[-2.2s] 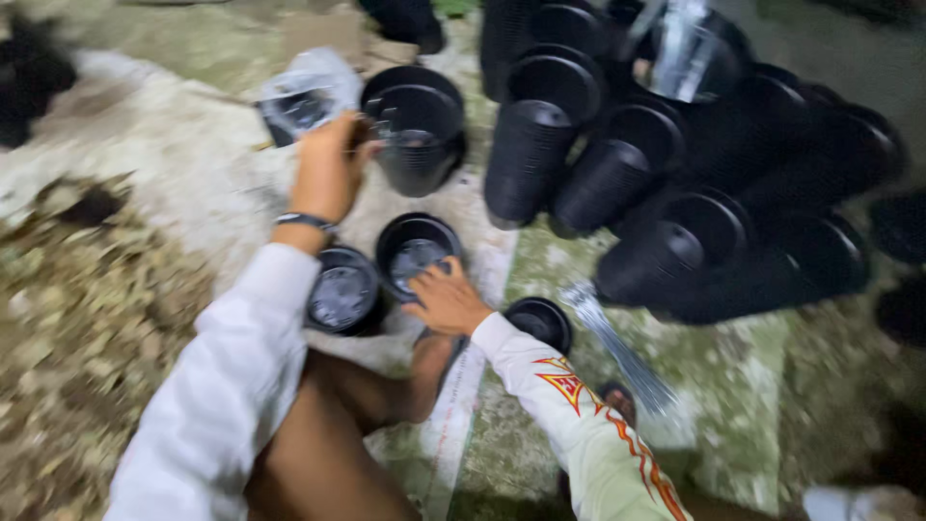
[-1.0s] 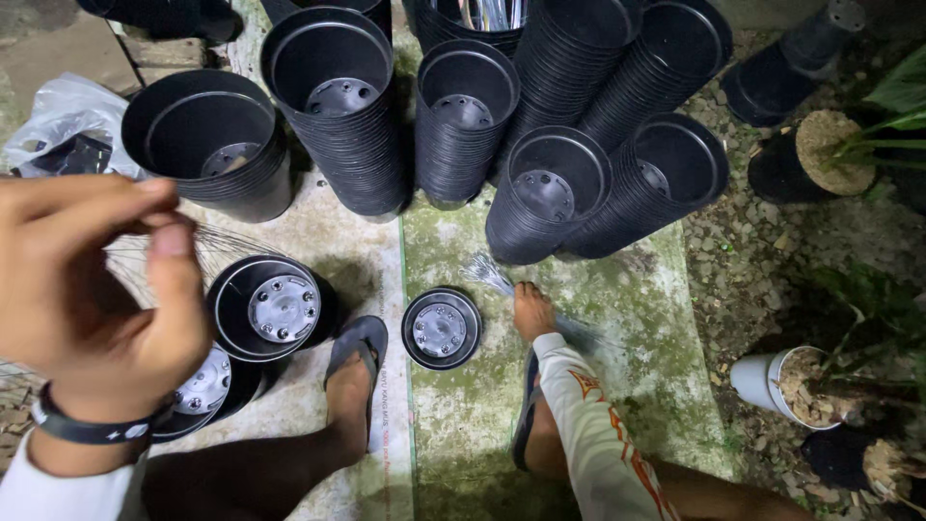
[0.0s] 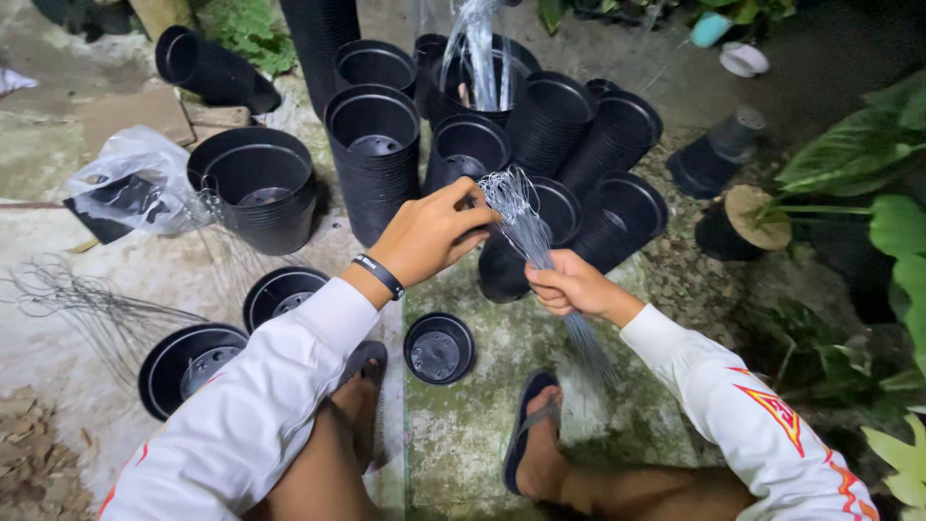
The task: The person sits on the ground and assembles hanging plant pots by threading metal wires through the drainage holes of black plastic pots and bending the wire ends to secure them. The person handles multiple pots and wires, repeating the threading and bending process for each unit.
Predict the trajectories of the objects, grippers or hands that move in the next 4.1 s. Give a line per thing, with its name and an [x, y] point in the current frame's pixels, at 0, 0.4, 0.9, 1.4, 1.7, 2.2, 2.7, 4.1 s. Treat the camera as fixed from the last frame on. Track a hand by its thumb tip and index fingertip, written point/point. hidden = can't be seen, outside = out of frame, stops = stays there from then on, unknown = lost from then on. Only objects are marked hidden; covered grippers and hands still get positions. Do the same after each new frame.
bundle of metal wires: [547, 268] [579, 282] [542, 327] [529, 342] stops
three-legged wire hanger: hidden [523, 246] [519, 243] [516, 239] [514, 237] [474, 196] [455, 130] [440, 144]
left hand: [483, 240]/[485, 222] [477, 222]/[466, 217] [387, 146]/[380, 165] [457, 213]/[464, 199] [503, 242]/[503, 226] [514, 246]/[529, 231] [507, 210]/[514, 211] [443, 145]/[448, 148]
right hand: [529, 275]/[540, 283] [561, 290]/[574, 298] [546, 344]/[550, 338] [518, 296]/[519, 274] [523, 240]/[513, 245] [541, 252]/[538, 281] [539, 249]/[530, 265] [499, 234]/[511, 243]

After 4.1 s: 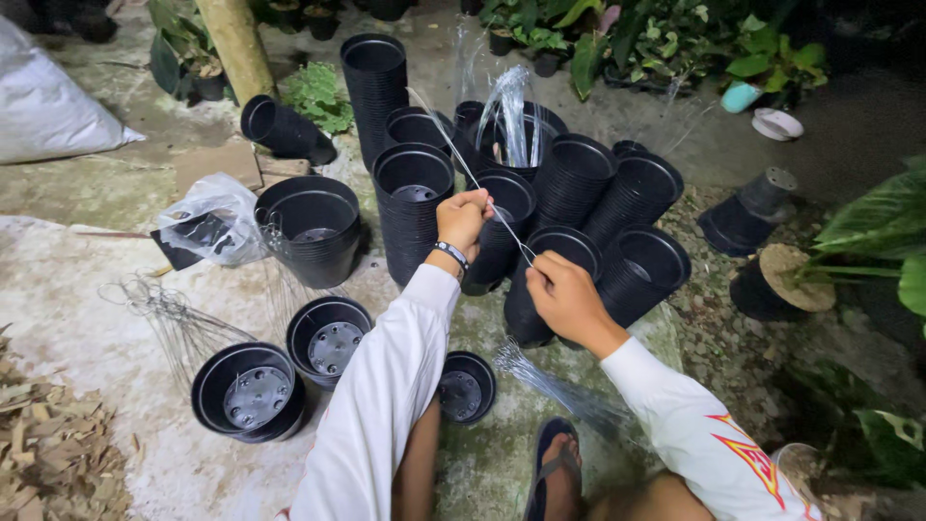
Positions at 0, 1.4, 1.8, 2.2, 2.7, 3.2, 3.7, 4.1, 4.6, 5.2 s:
three-legged wire hanger: [480, 191] [467, 244] [518, 260] [493, 281] [487, 276] [470, 267] [494, 291] [484, 294] [569, 279] [587, 291]
left hand: [483, 193]/[488, 195] [407, 175]/[411, 176] [490, 195]/[490, 201] [568, 286]/[569, 278] [569, 295]/[569, 286] [564, 292]/[567, 284] [558, 286]/[565, 275] [566, 278]/[564, 273] [546, 284]/[548, 278] [525, 279]/[526, 278]
right hand: [529, 273]/[541, 282] [551, 366]/[540, 353] [584, 326]/[574, 309] [584, 296]/[587, 276] [581, 299]/[581, 294] [577, 296]/[580, 294] [575, 278]/[579, 285] [569, 277]/[568, 278] [589, 279]/[592, 285] [654, 304]/[657, 308]

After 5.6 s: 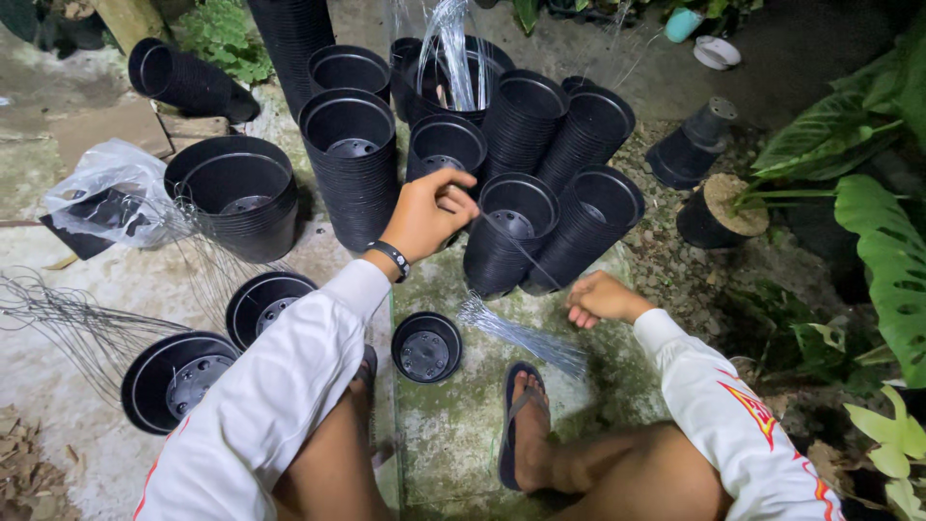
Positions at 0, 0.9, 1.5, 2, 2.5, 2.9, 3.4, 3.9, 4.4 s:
left hand: [467, 209]/[471, 188] [499, 234]/[506, 203] [494, 246]/[517, 219] [491, 246]/[507, 225] [498, 233]/[495, 227] [505, 235]/[506, 231] [509, 232]/[507, 228] [509, 231]/[505, 231] [515, 246]/[505, 243]
right hand: [574, 298]/[570, 307] [513, 264]/[507, 261] [512, 260]/[505, 258] [517, 259]/[511, 259] [515, 259]/[511, 260] [509, 256]/[504, 254] [505, 255]/[506, 260] [504, 259]/[500, 262] [519, 236]/[519, 234]

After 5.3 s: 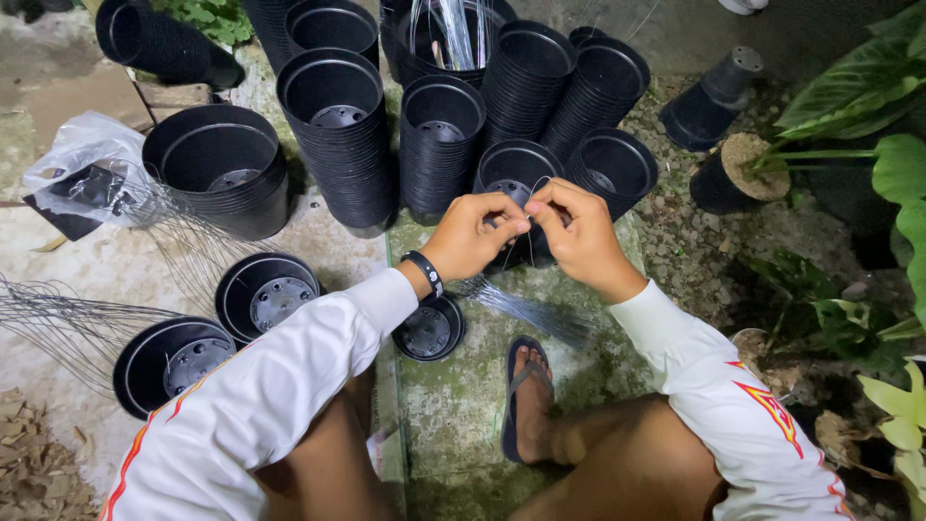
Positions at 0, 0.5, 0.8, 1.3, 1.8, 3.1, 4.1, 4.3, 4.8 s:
three-legged wire hanger: [527, 232] [464, 178] [439, 170] [436, 167] [423, 185] [421, 188] [527, 233] [536, 230] [583, 239]
left hand: [525, 225]/[519, 225] [441, 150]/[439, 156] [398, 132]/[399, 138] [388, 127]/[388, 132] [374, 128]/[376, 139] [373, 117]/[375, 130] [524, 225]/[525, 212] [517, 225]/[523, 213] [471, 264]/[486, 264]
right hand: [530, 205]/[532, 212] [529, 255]/[515, 257] [546, 248]/[525, 255] [552, 261]/[548, 280] [544, 265]/[557, 280] [532, 288]/[528, 285] [535, 220]/[533, 223] [558, 210]/[555, 215] [661, 190]/[654, 197]

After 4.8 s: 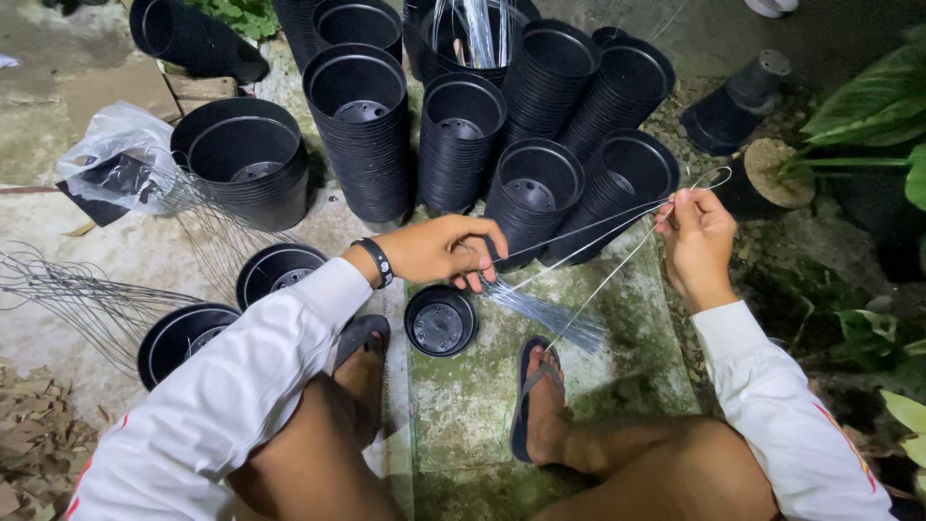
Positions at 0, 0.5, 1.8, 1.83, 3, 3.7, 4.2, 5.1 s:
three-legged wire hanger: [600, 239] [615, 240] [568, 228] [568, 227] [582, 202] [694, 166] [683, 177] [599, 129]
black plastic pot: [440, 320] [440, 320] [436, 322] [436, 321] [452, 308] [508, 371] [519, 371] [519, 371]
left hand: [487, 261]/[501, 261] [494, 283]/[488, 285] [446, 363]/[445, 364] [446, 362]/[444, 365] [459, 336]/[453, 331] [518, 456]/[535, 431] [429, 307]/[430, 284] [423, 289]/[433, 281]
right hand: [683, 192]/[675, 198] [680, 200]/[673, 211] [608, 201]/[614, 210] [608, 201]/[613, 210] [629, 169]/[634, 180] [879, 89]/[878, 107] [815, 102]/[821, 121] [663, 312]/[611, 241]

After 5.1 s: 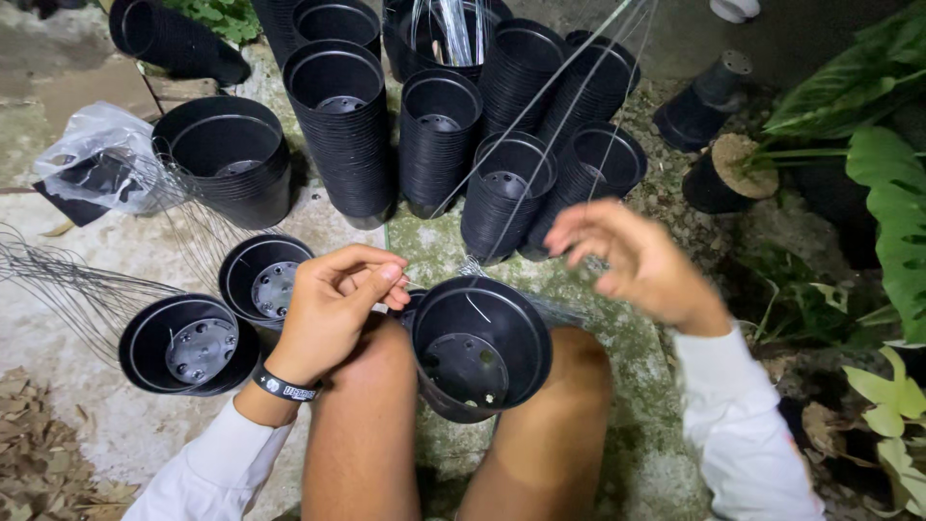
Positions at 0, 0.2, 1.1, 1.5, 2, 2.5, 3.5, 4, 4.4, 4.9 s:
three-legged wire hanger: [550, 116] [574, 116] [570, 146] [560, 149] [563, 159] [563, 156] [560, 149] [566, 160] [542, 150] [486, 161]
left hand: [391, 271]/[402, 265] [387, 265]/[398, 258] [384, 275]/[393, 270] [405, 270]/[411, 267] [430, 271]/[435, 268] [427, 272]/[433, 267] [417, 271]/[423, 268] [408, 270]/[415, 266] [400, 267]/[407, 264] [421, 264]/[425, 264]
right hand: [607, 276]/[564, 218] [558, 310]/[542, 288] [559, 311]/[559, 302] [573, 331]/[572, 319] [595, 350]/[592, 334] [592, 345]/[590, 331] [577, 335]/[574, 323] [576, 326]/[570, 322] [592, 332]/[581, 325] [589, 357]/[581, 354]

